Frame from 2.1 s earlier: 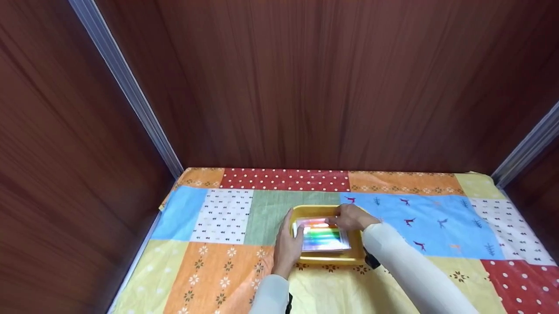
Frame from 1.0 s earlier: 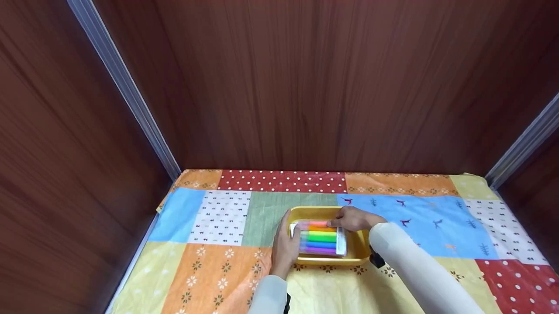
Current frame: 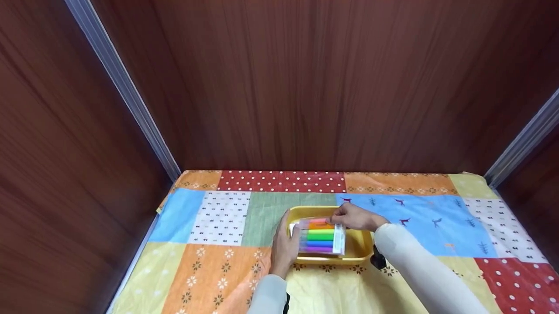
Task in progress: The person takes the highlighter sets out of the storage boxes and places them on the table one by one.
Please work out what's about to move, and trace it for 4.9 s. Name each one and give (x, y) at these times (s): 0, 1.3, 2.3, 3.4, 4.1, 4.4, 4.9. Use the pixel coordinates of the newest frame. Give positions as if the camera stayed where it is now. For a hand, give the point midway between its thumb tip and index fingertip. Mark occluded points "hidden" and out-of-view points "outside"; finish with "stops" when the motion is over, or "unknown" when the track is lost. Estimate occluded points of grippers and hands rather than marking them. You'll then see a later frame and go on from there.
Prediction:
clear pack of neon highlighters: (320, 237) (327, 236) (334, 234) (353, 231) (366, 228) (368, 228) (380, 225)
right hand: (336, 221) (347, 222) (352, 222) (374, 223) (392, 225) (394, 225) (403, 220)

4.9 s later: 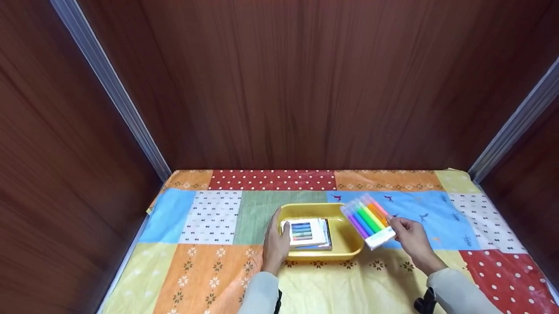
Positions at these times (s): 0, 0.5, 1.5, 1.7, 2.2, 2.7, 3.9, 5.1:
clear pack of neon highlighters: (369, 221) (379, 221) (382, 228) (383, 228) (384, 232) (383, 236) (384, 240) (383, 245)
right hand: (391, 215) (401, 220) (403, 228) (405, 231) (406, 232) (404, 238) (405, 242) (410, 255)

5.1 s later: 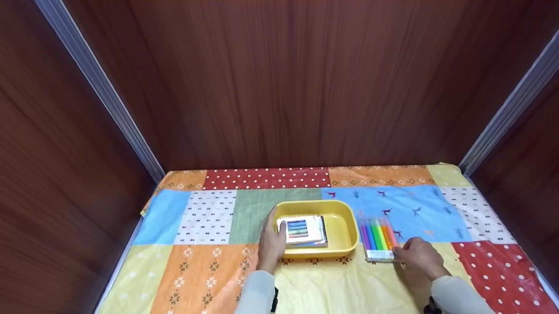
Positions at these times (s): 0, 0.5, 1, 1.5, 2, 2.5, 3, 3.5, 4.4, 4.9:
right hand: (403, 249) (401, 242) (392, 235) (383, 232) (374, 228) (368, 225) (361, 220) (356, 218) (343, 214) (337, 213)

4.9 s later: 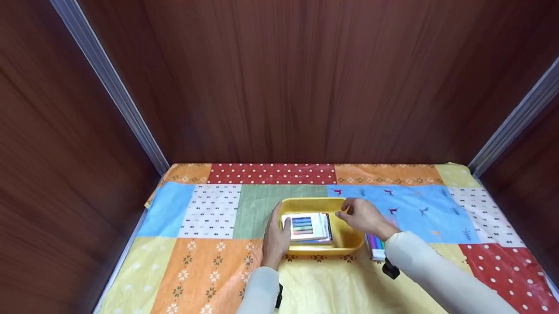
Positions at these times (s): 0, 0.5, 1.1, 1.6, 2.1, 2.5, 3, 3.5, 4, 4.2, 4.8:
right hand: (343, 211) (337, 209) (325, 208) (322, 209) (318, 210) (314, 216) (312, 218) (314, 219) stops

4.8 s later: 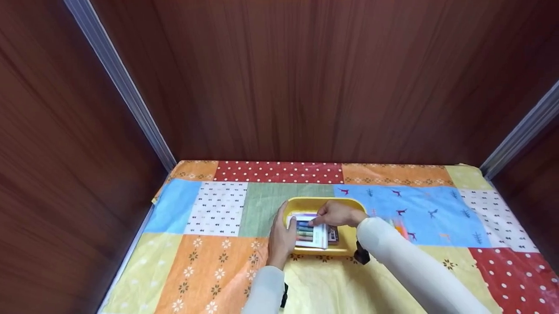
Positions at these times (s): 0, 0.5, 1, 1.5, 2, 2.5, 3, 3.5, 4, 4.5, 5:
white box of pastel highlighters: (307, 231) (307, 232) (316, 224) (324, 214) (335, 213) (345, 204) (350, 211) (350, 210) (364, 214) (374, 213) (385, 217)
right hand: (322, 222) (323, 222) (331, 217) (338, 209) (350, 210) (360, 208) (366, 215) (367, 214) (383, 222) (391, 220) (403, 225)

